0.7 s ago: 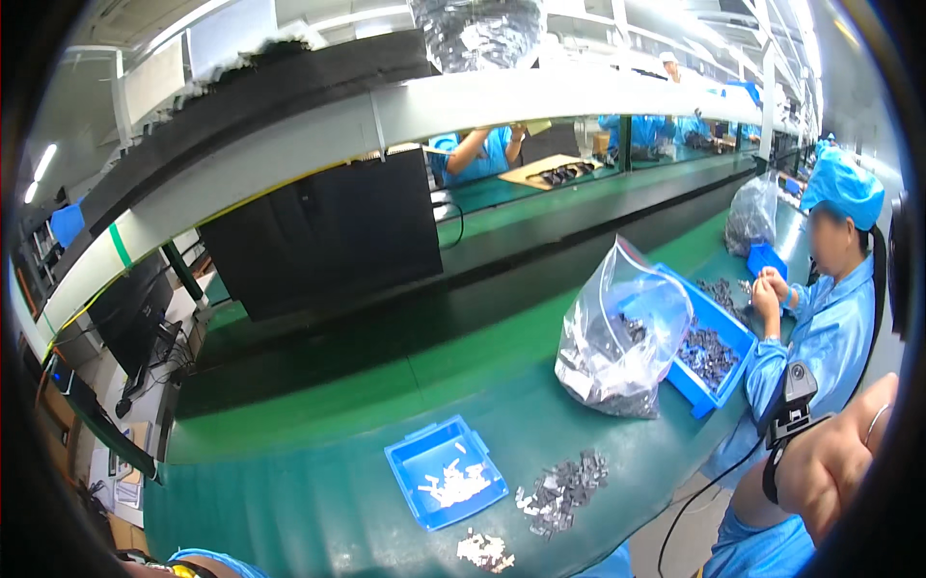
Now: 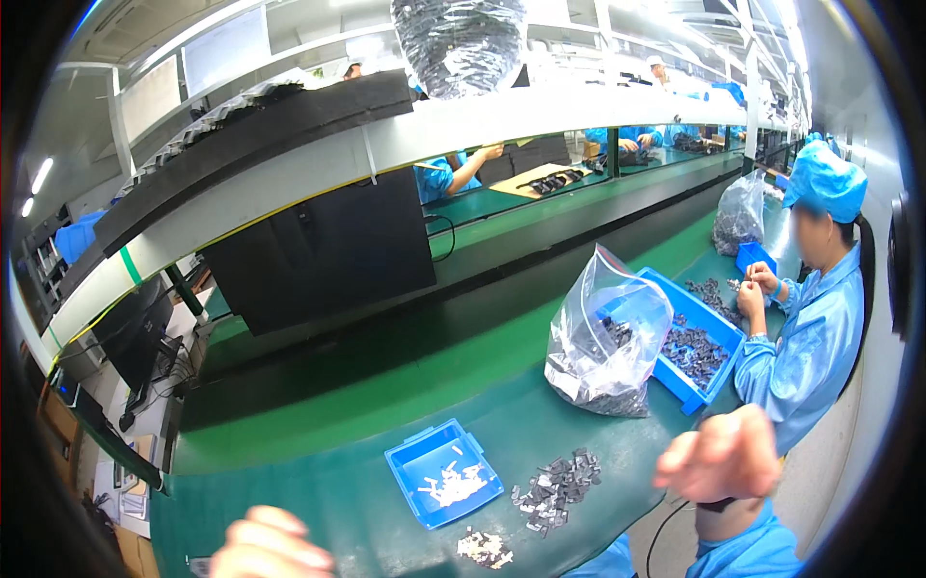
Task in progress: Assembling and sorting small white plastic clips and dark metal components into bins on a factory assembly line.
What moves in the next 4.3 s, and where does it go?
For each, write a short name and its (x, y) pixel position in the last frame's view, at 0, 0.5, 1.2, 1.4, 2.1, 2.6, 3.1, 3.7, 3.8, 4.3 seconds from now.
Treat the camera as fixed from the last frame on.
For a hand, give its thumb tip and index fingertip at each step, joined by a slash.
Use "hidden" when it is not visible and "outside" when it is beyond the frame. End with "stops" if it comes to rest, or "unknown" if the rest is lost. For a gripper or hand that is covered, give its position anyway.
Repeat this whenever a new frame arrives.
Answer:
small black component with orange flex strip: hidden (590, 484) (616, 466) (615, 471) (581, 489) (532, 513) (530, 544) (529, 534) hidden hidden
right hand: (768, 485)/(762, 496) (660, 499)/(656, 500) (623, 475)/(620, 473) (625, 476)/(624, 472) (587, 493)/(584, 490) (543, 519)/(535, 509) (558, 543)/(537, 541) (538, 540)/(540, 532) (540, 540)/(543, 534) (612, 479)/(616, 465)

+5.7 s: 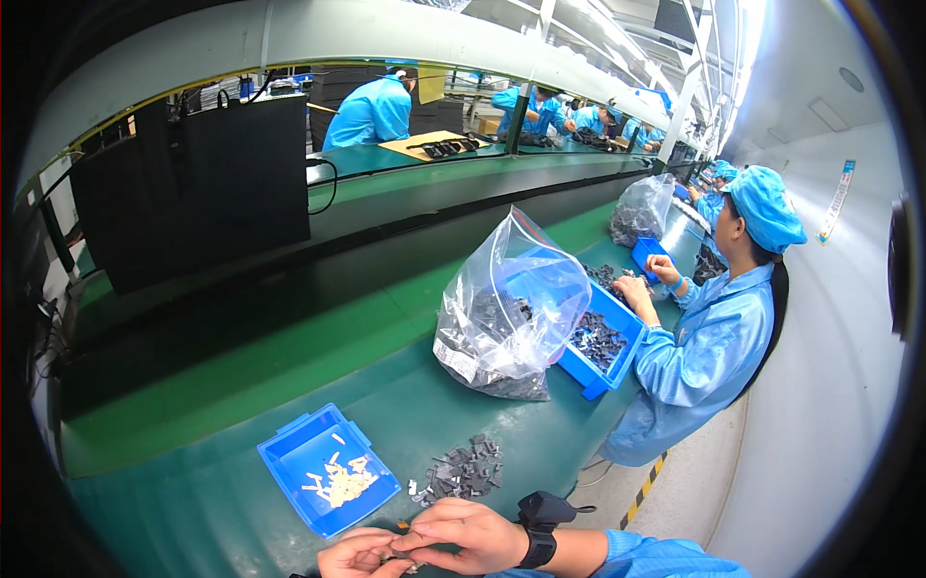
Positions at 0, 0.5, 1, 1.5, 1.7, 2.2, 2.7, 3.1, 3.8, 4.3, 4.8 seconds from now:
small dark gray component: (394, 551) (405, 551) (409, 552) (400, 544) (405, 536) (409, 539) stops
left hand: (405, 562)/(394, 537) (404, 559)/(398, 551) (404, 558)/(400, 551) (390, 549)/(387, 541) (395, 545)/(392, 534) (395, 547)/(399, 537) stops
right hand: (421, 547)/(400, 525) (423, 554)/(412, 520) (425, 552)/(421, 515) (431, 550)/(425, 528) (429, 544)/(428, 538) stops

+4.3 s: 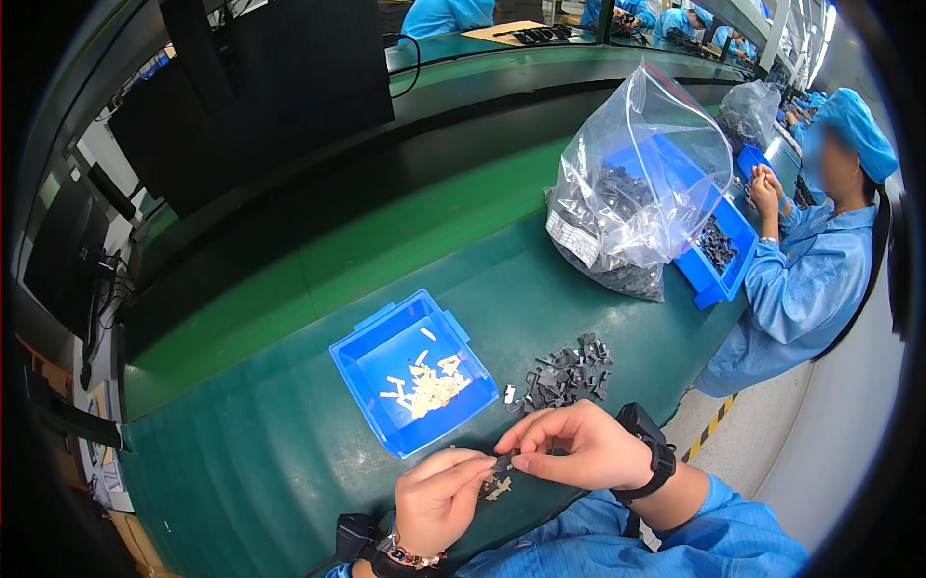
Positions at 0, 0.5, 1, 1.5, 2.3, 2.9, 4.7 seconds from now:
small dark gray component: (503, 462) (503, 461) (501, 461) (501, 462) (497, 456) (483, 476) hidden
left hand: (482, 470)/(491, 459) (484, 470)/(493, 458) (487, 470)/(493, 458) (487, 471)/(492, 459) (475, 471)/(484, 465) (483, 483)/(478, 459) (396, 465)/(390, 463)
right hand: (518, 467)/(517, 465) (515, 466)/(514, 463) (513, 465)/(515, 463) (513, 469)/(515, 463) (502, 461)/(504, 449) (502, 486)/(487, 457) (648, 335)/(647, 316)

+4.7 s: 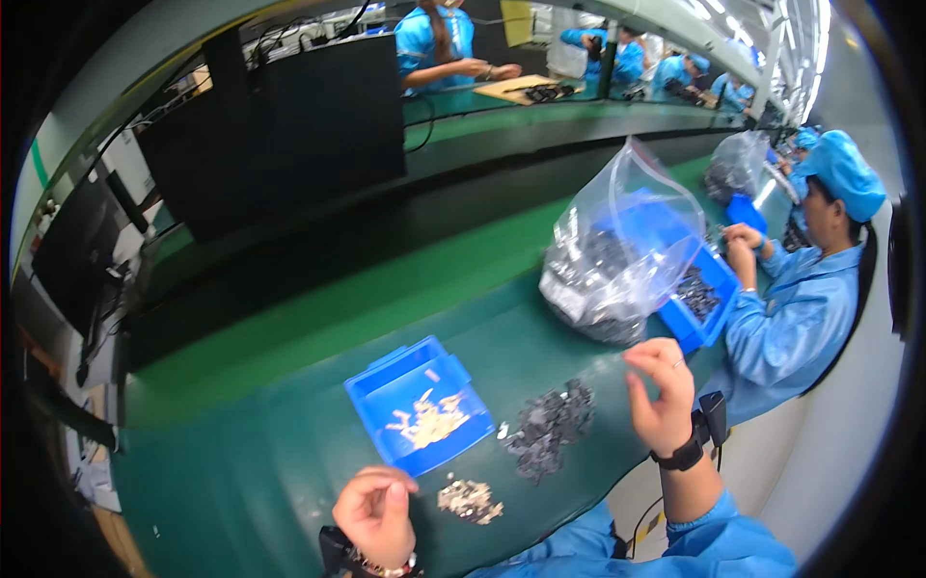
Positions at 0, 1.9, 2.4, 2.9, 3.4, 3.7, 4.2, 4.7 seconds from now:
small black component with orange flex strip: hidden (459, 445) (440, 460) stops
left hand: (399, 486)/(394, 484) (443, 462)/(443, 451) (439, 470)/(454, 465) (438, 470)/(432, 466) (439, 471)/(437, 470) stops
right hand: (627, 379)/(624, 362) (469, 455)/(458, 435) (455, 457)/(444, 447) (448, 470)/(438, 461) (451, 469)/(440, 463) (454, 470)/(443, 464) stops

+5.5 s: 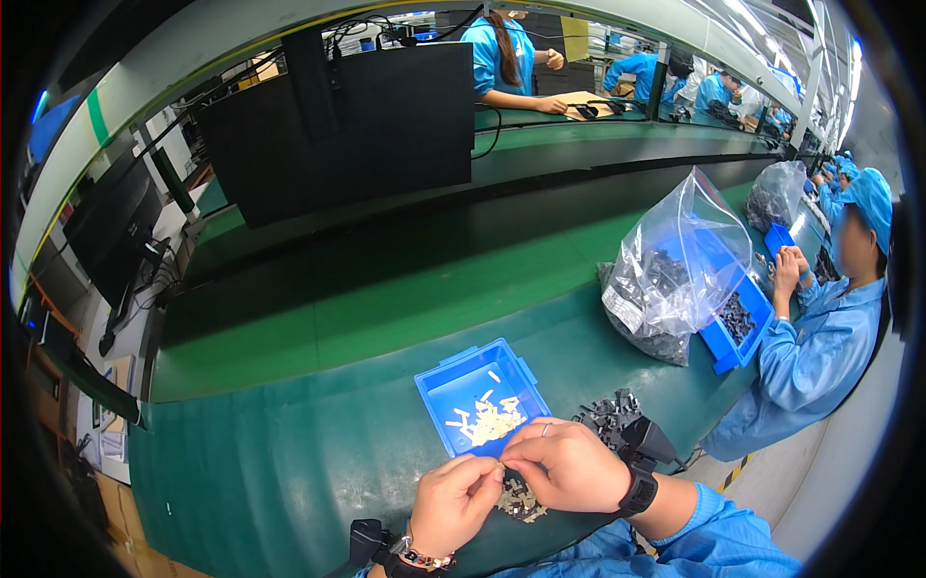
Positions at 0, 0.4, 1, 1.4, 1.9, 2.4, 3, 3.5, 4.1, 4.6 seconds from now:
small black component with orange flex strip: (501, 461) (486, 453) (497, 461) (500, 459) (498, 464) (521, 455) hidden hidden (527, 490) hidden
small white strip: hidden (504, 424) (449, 392) stops
left hand: (501, 473)/(498, 470) (486, 463)/(485, 459) (490, 467)/(495, 466) (492, 468)/(491, 460) (491, 470)/(496, 467) (468, 453)/(471, 442) (510, 484)/(512, 495) (509, 484)/(510, 485) (520, 495)/(518, 489) (531, 498)/(527, 498)
right hand: (515, 467)/(505, 461) (522, 434)/(514, 432) (509, 463)/(503, 459) (511, 465)/(506, 463) (513, 469)/(505, 469) (530, 457)/(527, 455) (549, 497)/(527, 486) (537, 498)/(535, 476) (536, 499)/(533, 490) (643, 422)/(649, 401)

